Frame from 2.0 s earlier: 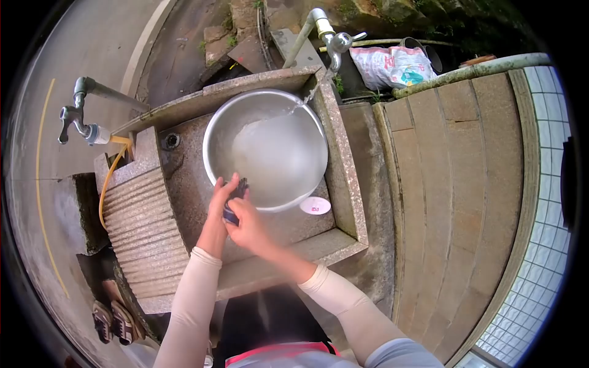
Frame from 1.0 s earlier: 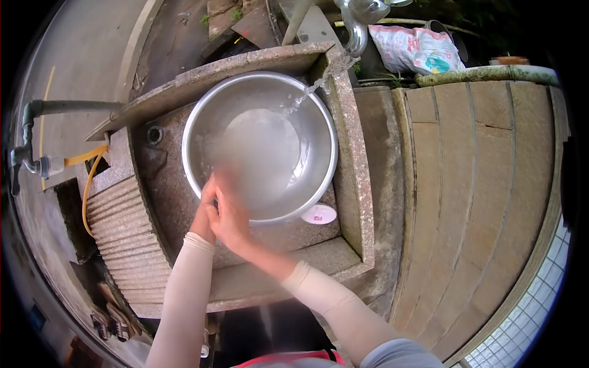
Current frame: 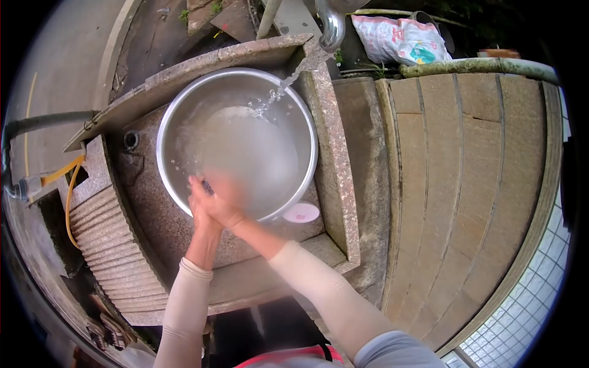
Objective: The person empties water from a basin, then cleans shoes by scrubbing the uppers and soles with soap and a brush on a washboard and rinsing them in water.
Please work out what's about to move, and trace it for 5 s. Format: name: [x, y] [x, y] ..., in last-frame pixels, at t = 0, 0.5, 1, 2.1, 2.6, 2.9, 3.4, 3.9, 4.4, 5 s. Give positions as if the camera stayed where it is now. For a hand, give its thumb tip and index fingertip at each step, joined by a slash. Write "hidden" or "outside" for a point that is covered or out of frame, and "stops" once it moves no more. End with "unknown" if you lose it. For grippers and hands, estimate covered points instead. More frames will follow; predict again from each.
stainless steel basin: [237, 145] [237, 145] [237, 145] [237, 145] [237, 145] [234, 150] [237, 190] [159, 233] [226, 189] [216, 160]
dark blue striped cloth: [208, 188] [228, 175] [247, 164] hidden hidden [295, 232] [269, 281] [282, 268] [293, 258] [286, 256]
left hand: [210, 172]/[216, 167] [205, 166]/[217, 162] [206, 175]/[213, 172] [255, 251]/[258, 227] [272, 263]/[266, 248] [222, 224]/[202, 222] [199, 235]/[195, 227] [240, 275]/[245, 271] [204, 241]/[193, 227] [248, 263]/[231, 239]
right hand: [194, 183]/[206, 183] [210, 179]/[210, 168] [258, 134]/[272, 124] [227, 227]/[237, 240] [236, 241]/[244, 252] [287, 208]/[292, 207] [254, 263]/[258, 258] [180, 358]/[183, 365] [286, 241]/[289, 241] [274, 244]/[276, 239]

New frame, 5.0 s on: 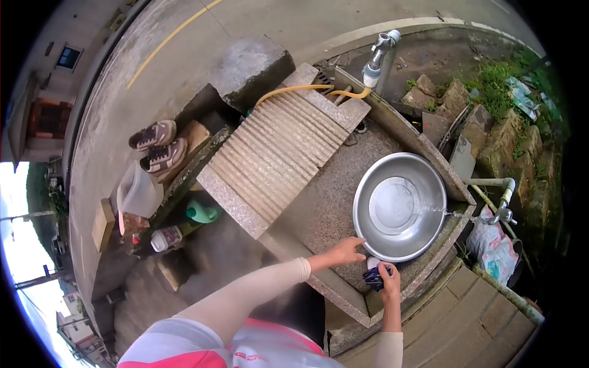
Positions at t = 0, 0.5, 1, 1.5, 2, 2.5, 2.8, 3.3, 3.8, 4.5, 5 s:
dark blue striped cloth: [375, 276] [287, 275] [154, 271] [105, 249] [94, 200] [116, 197] stops
brown and cream sneaker: [164, 156] [164, 156] [164, 156] [164, 156] [164, 156] [164, 156] [162, 153] [170, 156] [159, 157] [264, 164] [248, 165]
brown and cream sneaker: [153, 135] [153, 135] [153, 135] [153, 135] [153, 135] [153, 135] [153, 135] [152, 137] [166, 140] [244, 159] [242, 159]
left hand: [364, 258]/[365, 239] [260, 267]/[255, 266] [152, 286]/[140, 269] [96, 260]/[94, 257] [92, 212]/[88, 210] [117, 236]/[114, 230] [129, 258]/[129, 255] [125, 157]/[127, 151] [150, 139]/[151, 141] [214, 183]/[227, 164] [180, 228]/[187, 224]
right hand: [381, 265]/[380, 264] [299, 283]/[300, 269] [147, 282]/[144, 274] [139, 254]/[137, 241] [142, 242]/[143, 231] [130, 163]/[129, 160] [150, 165]/[147, 162] [159, 167]/[162, 165] [151, 172]/[153, 172] [258, 190]/[257, 185] [233, 188]/[235, 161]

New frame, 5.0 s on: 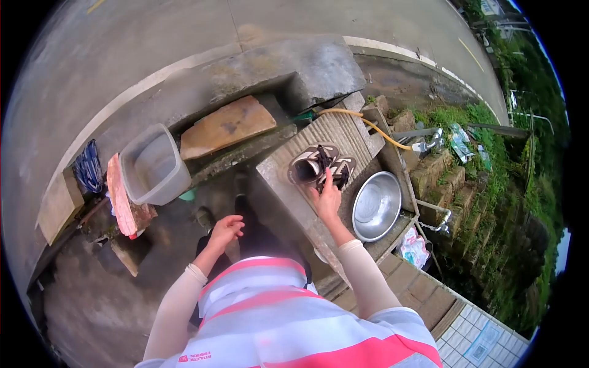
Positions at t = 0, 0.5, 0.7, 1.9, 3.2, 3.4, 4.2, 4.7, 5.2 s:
pale pink oval scrub brush: [352, 249] [352, 249] [352, 249] [345, 245] [369, 176] [369, 173] [364, 181] [358, 189] [369, 161]
brown and cream sneaker: [338, 176] [328, 193] [328, 193] [343, 185] [355, 189] [360, 187] [360, 169] [354, 168] [350, 174]
left hand: [240, 224]/[241, 218] [206, 259]/[208, 252] [198, 263]/[199, 257] [330, 194]/[326, 198] [352, 208]/[345, 196] [355, 205]/[352, 188] [348, 163]/[351, 172] [342, 155]/[342, 163] [345, 155]/[345, 163]
right hand: [313, 190]/[327, 170] [295, 224]/[302, 210] [295, 254]/[301, 244] [340, 252]/[349, 242] [365, 180]/[371, 169] [366, 174]/[370, 163] [357, 180]/[368, 173] [350, 190]/[363, 181] [363, 158]/[373, 152]

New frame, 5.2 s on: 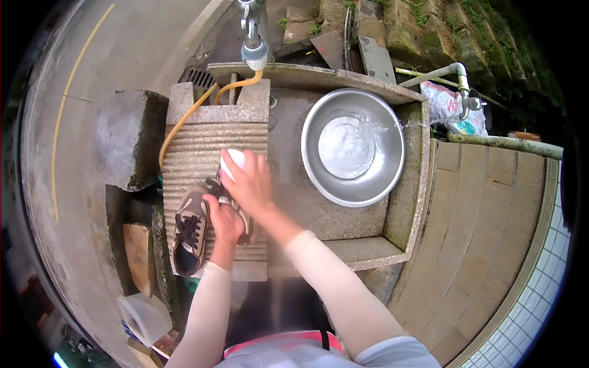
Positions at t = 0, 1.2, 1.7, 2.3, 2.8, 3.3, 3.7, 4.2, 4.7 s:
pale pink oval scrub brush: [233, 163] [221, 185] [231, 138] [244, 177] [255, 229] [256, 199] [249, 221] [239, 178] [242, 151]
brown and cream sneaker: [234, 201] [235, 189] [237, 195] [231, 202] [228, 189] [225, 190] [225, 187] [224, 194] [227, 195]
left hand: [201, 193]/[230, 182] [201, 193]/[230, 181] [225, 190]/[237, 184] [221, 187]/[232, 185] [217, 187]/[227, 184] [213, 187]/[226, 183] [210, 189]/[225, 185] [213, 184]/[226, 180] [217, 180]/[229, 176]
right hand: [223, 170]/[223, 147] [219, 198]/[210, 178] [227, 148]/[224, 129] [235, 189]/[236, 167] [246, 224]/[248, 203] [245, 207]/[251, 185] [242, 232]/[239, 213] [231, 189]/[231, 168] [233, 159]/[237, 136]

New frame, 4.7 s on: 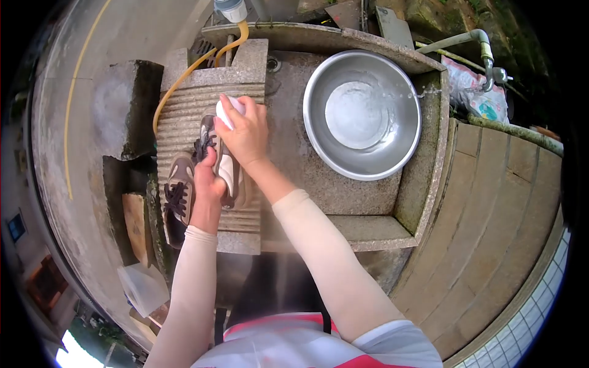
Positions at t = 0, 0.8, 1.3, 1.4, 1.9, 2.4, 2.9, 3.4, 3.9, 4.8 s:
pale pink oval scrub brush: [229, 112] [235, 137] [291, 165] [295, 160] [260, 162] [245, 131] [227, 114] [208, 113] [212, 126] [274, 138]
brown and cream sneaker: [219, 161] [212, 152] [234, 164] [238, 166] [236, 156] [229, 158] [230, 161] [231, 159] [232, 163] [235, 152]
left hand: [208, 145]/[222, 141] [205, 146]/[218, 139] [218, 159]/[228, 156] [216, 156]/[231, 153] [216, 143]/[232, 139] [216, 141]/[229, 142] [210, 138]/[228, 141] [191, 135]/[220, 130] [191, 141]/[213, 137] [214, 135]/[233, 136]
right hand: [220, 121]/[223, 96] [225, 144]/[228, 120] [304, 151]/[296, 140] [303, 151]/[298, 135] [248, 181]/[252, 154] [240, 147]/[236, 124] [222, 127]/[221, 108] [204, 124]/[203, 110] [207, 141]/[204, 122] [257, 151]/[262, 129]

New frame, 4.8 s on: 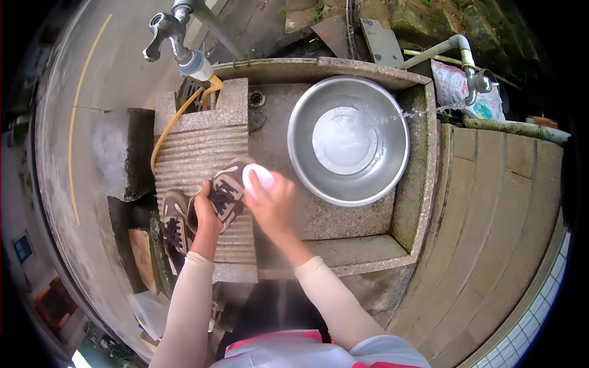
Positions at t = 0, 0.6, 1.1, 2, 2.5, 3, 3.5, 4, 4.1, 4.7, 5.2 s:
pale pink oval scrub brush: [258, 180] [245, 181] [224, 135] [217, 206] [234, 218] [223, 193] [377, 143] [201, 211] [180, 172] [175, 158] [182, 157]
brown and cream sneaker: [225, 192] [216, 181] [216, 187] [239, 184] [234, 195] [240, 184] [200, 182] [199, 182] [201, 188] [200, 196] [202, 193]
left hand: [205, 179]/[223, 177] [194, 179]/[209, 172] [194, 180]/[209, 173] [186, 202]/[223, 181] [195, 190]/[231, 177] [201, 185]/[229, 176] [172, 187]/[190, 173] [172, 188]/[196, 176] [175, 188]/[195, 174] [175, 189]/[197, 174] [184, 183]/[199, 171]
right hand: [244, 192]/[245, 174] [236, 192]/[241, 172] [216, 146]/[217, 127] [213, 221]/[204, 199] [231, 225]/[221, 205] [218, 204]/[211, 184] [370, 150]/[381, 130] [206, 228]/[188, 212] [178, 185]/[168, 171] [175, 169]/[164, 154] [166, 161]/[176, 141]

